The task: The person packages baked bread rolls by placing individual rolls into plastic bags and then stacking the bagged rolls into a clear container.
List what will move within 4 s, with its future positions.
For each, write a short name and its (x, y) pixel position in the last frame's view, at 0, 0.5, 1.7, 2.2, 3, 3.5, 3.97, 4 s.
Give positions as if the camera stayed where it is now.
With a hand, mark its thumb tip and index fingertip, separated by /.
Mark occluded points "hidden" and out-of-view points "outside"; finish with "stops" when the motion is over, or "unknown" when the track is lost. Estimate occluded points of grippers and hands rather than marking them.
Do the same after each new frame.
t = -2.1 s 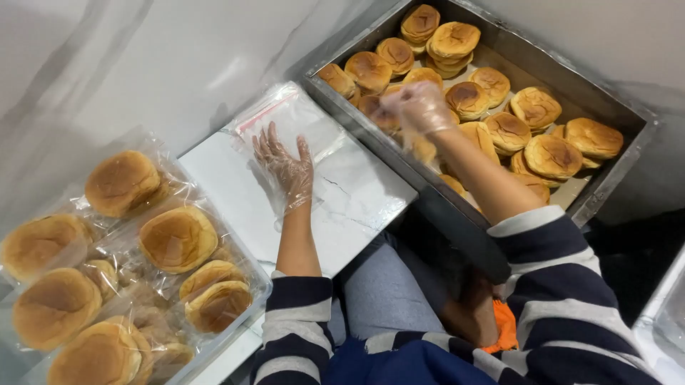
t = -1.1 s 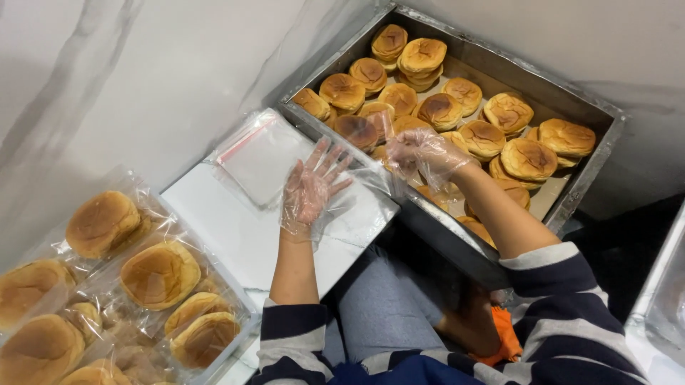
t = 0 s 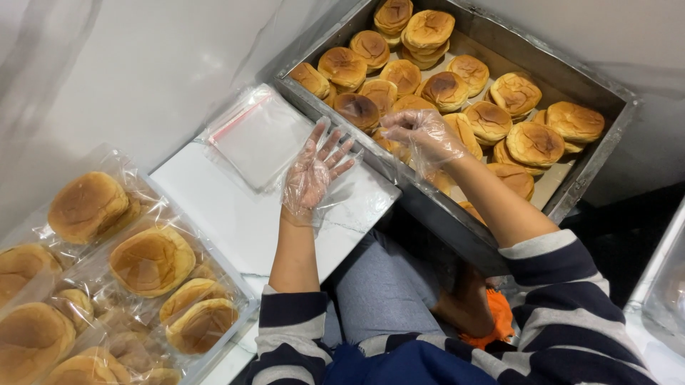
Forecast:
clear plastic bag: (356, 163) (357, 162) (352, 156) (364, 170) (356, 176) (357, 171) (351, 181) (351, 181)
left hand: (312, 145)/(322, 125) (315, 147)/(325, 125) (320, 145)/(336, 129) (303, 141)/(318, 121) (306, 143)/(319, 127) (319, 149)/(336, 128) (313, 147)/(328, 130) (313, 147)/(328, 132)
right hand: (381, 136)/(382, 127) (392, 137)/(381, 133) (398, 132)/(386, 130) (386, 135)/(385, 135) (388, 163)/(358, 149) (374, 132)/(350, 141) (372, 157)/(345, 158) (372, 156)/(345, 159)

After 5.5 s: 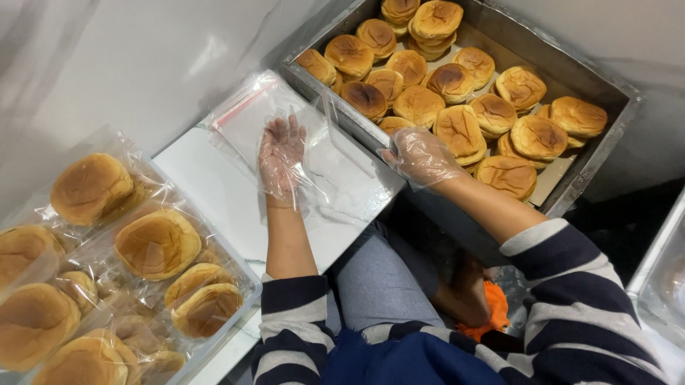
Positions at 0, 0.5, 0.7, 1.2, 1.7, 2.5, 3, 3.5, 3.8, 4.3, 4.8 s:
clear plastic bag: (303, 155) (304, 150) (307, 150) (308, 150) (307, 150) (314, 153) (309, 151) (310, 153) (312, 151) (324, 157) (334, 151)
golden bread roll: (505, 178) (505, 178) (505, 178) (505, 178) (505, 178) (515, 185) (471, 115) (469, 117) (477, 100) (474, 100) (402, 109)
left hand: (265, 132)/(270, 124) (268, 129)/(272, 123) (270, 129)/(275, 124) (275, 128)/(280, 122) (278, 129)/(283, 123) (288, 128)/(289, 123) (279, 128)/(282, 123) (281, 129)/(284, 124) (282, 129)/(287, 124) (284, 129)/(291, 124) (286, 129)/(295, 120)
right hand: (381, 155)/(392, 157) (381, 154)/(395, 155) (388, 132)/(403, 129) (518, 43)/(507, 63) (523, 109)/(519, 122) (502, 183)/(506, 171) (483, 102)/(498, 93) (475, 103)/(483, 91) (490, 79)/(484, 81) (481, 85)/(482, 82) (403, 98)/(403, 83)

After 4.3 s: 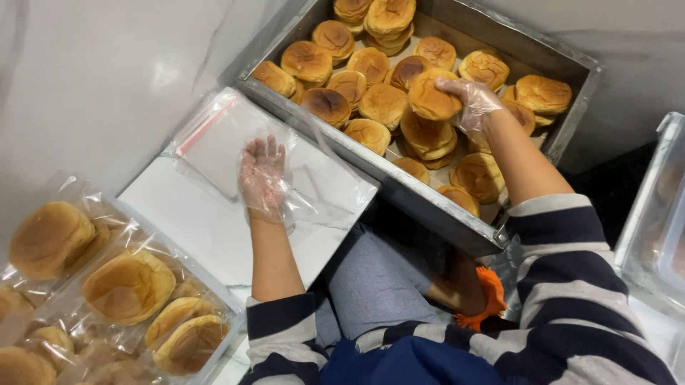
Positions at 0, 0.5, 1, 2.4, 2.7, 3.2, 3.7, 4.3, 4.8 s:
clear plastic bag: (291, 173) (301, 166) (311, 167) (336, 151) (334, 150) (335, 149) (333, 150) stops
golden bread roll: (435, 95) (359, 117) (344, 142) (343, 145) (340, 145) (339, 144) (336, 151) (330, 147) (326, 153)
left hand: (245, 151)/(251, 145) (248, 151)/(256, 141) (249, 143)/(263, 128) (297, 146)/(308, 132) (295, 152)/(304, 143) (298, 147)/(305, 133) (294, 147)/(304, 135) (294, 142)/(314, 135) (308, 147)/(313, 141)
right hand: (437, 81)/(439, 77) (354, 109)/(355, 92) (345, 134)/(342, 119) (349, 132)/(352, 119) (336, 127)/(345, 126) (349, 135)/(343, 115) (346, 138)/(348, 124) (344, 135)/(350, 133) (350, 132)/(346, 126)

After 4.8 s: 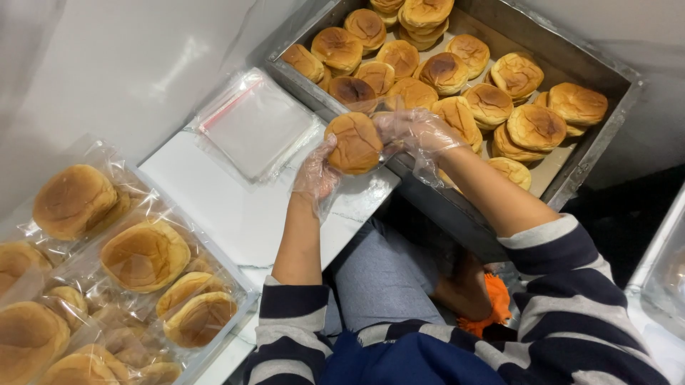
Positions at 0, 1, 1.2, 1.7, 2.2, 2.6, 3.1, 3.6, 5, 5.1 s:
clear plastic bag: (359, 137) (344, 120) (345, 121) (327, 111) (334, 112) (364, 124) (359, 141) (327, 149) (322, 175) (322, 175)
golden bread roll: (353, 143) (338, 130) (337, 131) (315, 123) (322, 124) (364, 138) (361, 154) (332, 153) (327, 179) (326, 178)
left hand: (337, 136)/(341, 129) (323, 126)/(319, 118) (322, 125)/(317, 117) (298, 126)/(293, 118) (304, 127)/(301, 118) (299, 127)/(323, 121) (320, 135)/(317, 135) (284, 149)/(279, 147) (279, 172)/(277, 174) (278, 169)/(275, 171)
right hand: (383, 123)/(378, 117) (393, 145)/(378, 127) (392, 150)/(387, 147) (407, 105)/(380, 111) (370, 128)/(372, 121) (403, 107)/(405, 100) (392, 117)/(394, 120) (361, 128)/(361, 129) (361, 150)/(355, 138) (366, 150)/(356, 141)

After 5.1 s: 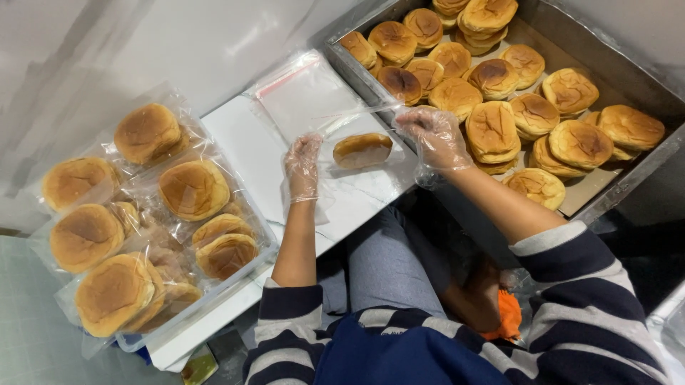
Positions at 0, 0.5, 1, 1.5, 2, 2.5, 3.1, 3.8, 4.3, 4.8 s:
clear plastic bag: (359, 147) (355, 154) (361, 154) (358, 167) (353, 173) (356, 167) (359, 175) (266, 192) (290, 175) (301, 175)
golden bread roll: (362, 151) (356, 154) (361, 153) (358, 168) (353, 174) (357, 168) (359, 176) (266, 192) (291, 174) (302, 174)
left hand: (319, 136)/(316, 138) (316, 143)/(313, 149) (327, 147)/(324, 142) (322, 149)/(319, 149) (318, 153)/(319, 157) (318, 152)/(320, 157) (318, 162)/(323, 165) (213, 203)/(216, 210) (207, 203)/(190, 169) (194, 205)/(168, 158)
right hand: (403, 128)/(395, 117) (393, 144)/(391, 133) (396, 135)/(398, 135) (386, 139)/(390, 147) (385, 154)/(386, 159) (387, 147)/(385, 149) (379, 159)/(374, 160) (286, 159)/(285, 155) (297, 161)/(291, 167) (315, 154)/(315, 159)

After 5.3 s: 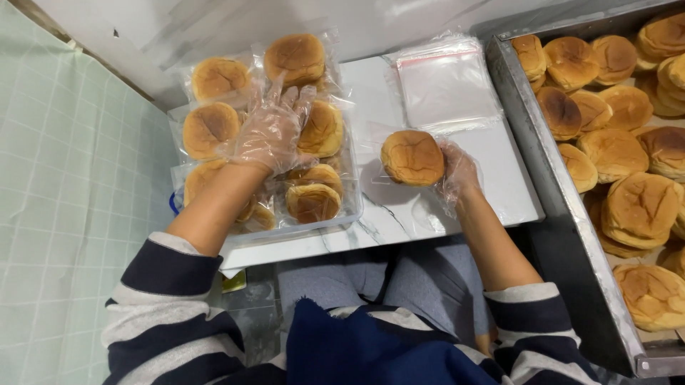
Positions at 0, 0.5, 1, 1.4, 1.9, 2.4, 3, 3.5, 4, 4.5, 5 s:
clear plastic bag: (410, 157) (339, 141) (307, 151) (310, 151) stops
golden bread roll: (412, 157) (339, 141) (307, 151) (310, 151) stops
left hand: (318, 161)/(308, 89) (266, 119)/(251, 75) (295, 187)/(276, 125) (292, 181)/(275, 119) (314, 170)/(284, 137) (436, 173)/(442, 145) (406, 100)/(401, 79) (441, 114)/(407, 95) (442, 114)/(407, 95) (454, 122)/(417, 94) (453, 121)/(421, 95)
right hand: (437, 147)/(436, 148) (374, 119)/(379, 124) (343, 125)/(340, 130) (340, 131)/(339, 124) (349, 126)/(347, 113) (533, 99)/(534, 84) (505, 104)/(511, 99) (488, 105)/(505, 102) (487, 109)/(505, 101) (467, 126)/(471, 111) (466, 123)/(478, 117)

